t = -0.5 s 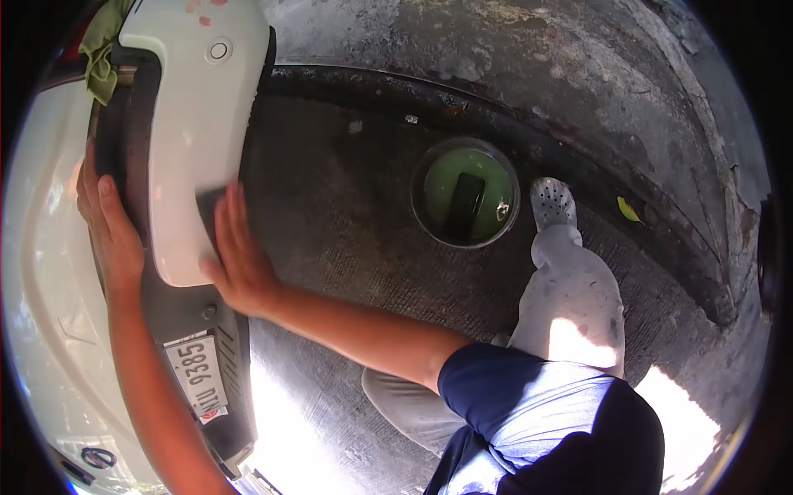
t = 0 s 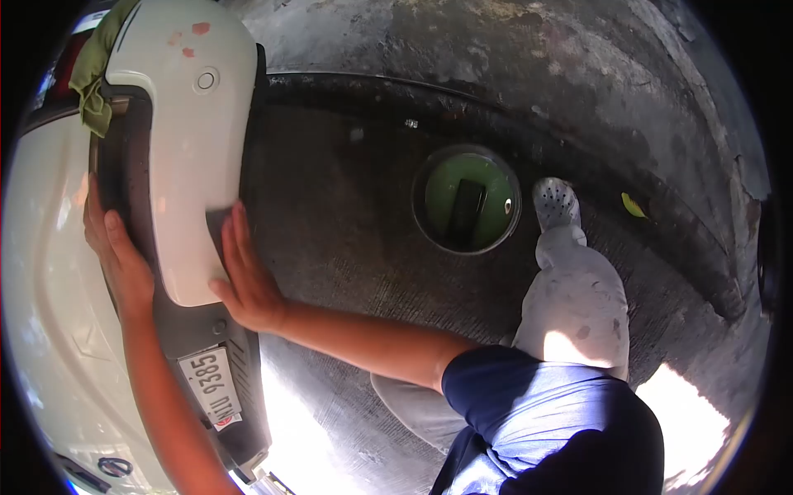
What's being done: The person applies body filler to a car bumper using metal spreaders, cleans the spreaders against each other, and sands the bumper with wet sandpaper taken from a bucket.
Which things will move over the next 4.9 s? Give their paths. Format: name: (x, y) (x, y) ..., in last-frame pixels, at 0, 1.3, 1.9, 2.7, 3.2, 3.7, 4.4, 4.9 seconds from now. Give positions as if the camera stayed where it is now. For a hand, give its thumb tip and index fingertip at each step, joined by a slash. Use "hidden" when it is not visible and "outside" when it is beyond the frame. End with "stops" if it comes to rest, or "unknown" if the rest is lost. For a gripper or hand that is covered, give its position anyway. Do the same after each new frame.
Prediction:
dark folded sandpaper: (218, 230) (231, 107) (234, 146) (232, 118) (338, 191) (456, 188) (408, 196) (165, 183)
left hand: (109, 209)/(93, 177) (112, 210)/(94, 175) (111, 208)/(92, 173) (112, 211)/(88, 180) (110, 221)/(81, 196) (106, 226)/(78, 205) (87, 251)/(68, 214) (53, 274)/(52, 218)
right hand: (207, 263)/(229, 199) (204, 159)/(238, 98) (203, 202)/(236, 139) (201, 190)/(237, 125) (339, 211)/(342, 184) (457, 194)/(458, 176) (382, 196)/(387, 188) (135, 175)/(148, 173)

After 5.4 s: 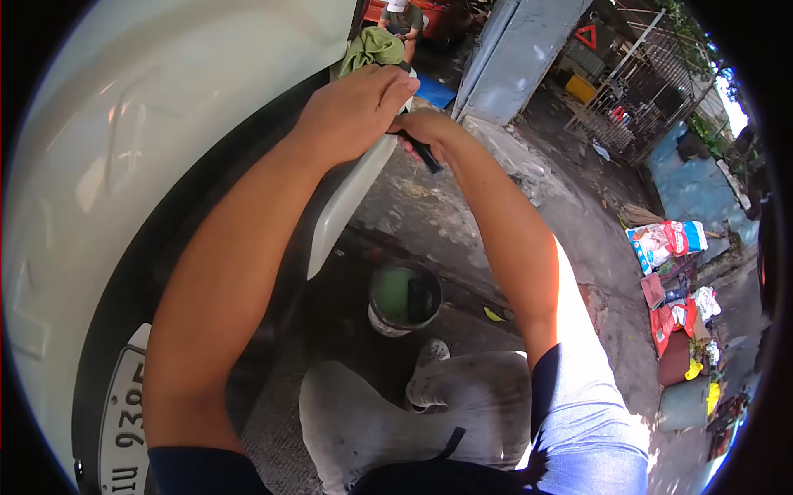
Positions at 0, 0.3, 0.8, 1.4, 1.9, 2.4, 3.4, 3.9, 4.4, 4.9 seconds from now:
dark folded sandpaper: (420, 150) (401, 181) (399, 180) (378, 209) (361, 214) (342, 231) (328, 285) (381, 274) (388, 241) (342, 211)
left hand: (412, 83)/(398, 78) (394, 62)/(384, 65) (395, 76)/(387, 79) (393, 73)/(388, 77) (392, 74)/(388, 80) (393, 74)/(386, 91) (397, 88)/(383, 100) (411, 90)/(397, 100) (404, 84)/(393, 94) (397, 88)/(383, 96)
right hand: (387, 129)/(394, 139) (370, 148)/(376, 159) (366, 154)/(370, 162) (343, 182)/(348, 183) (331, 203)/(336, 202) (323, 225)/(340, 226) (312, 270)/(327, 268) (381, 278)/(383, 274) (379, 246)/(381, 240) (331, 215)/(341, 213)

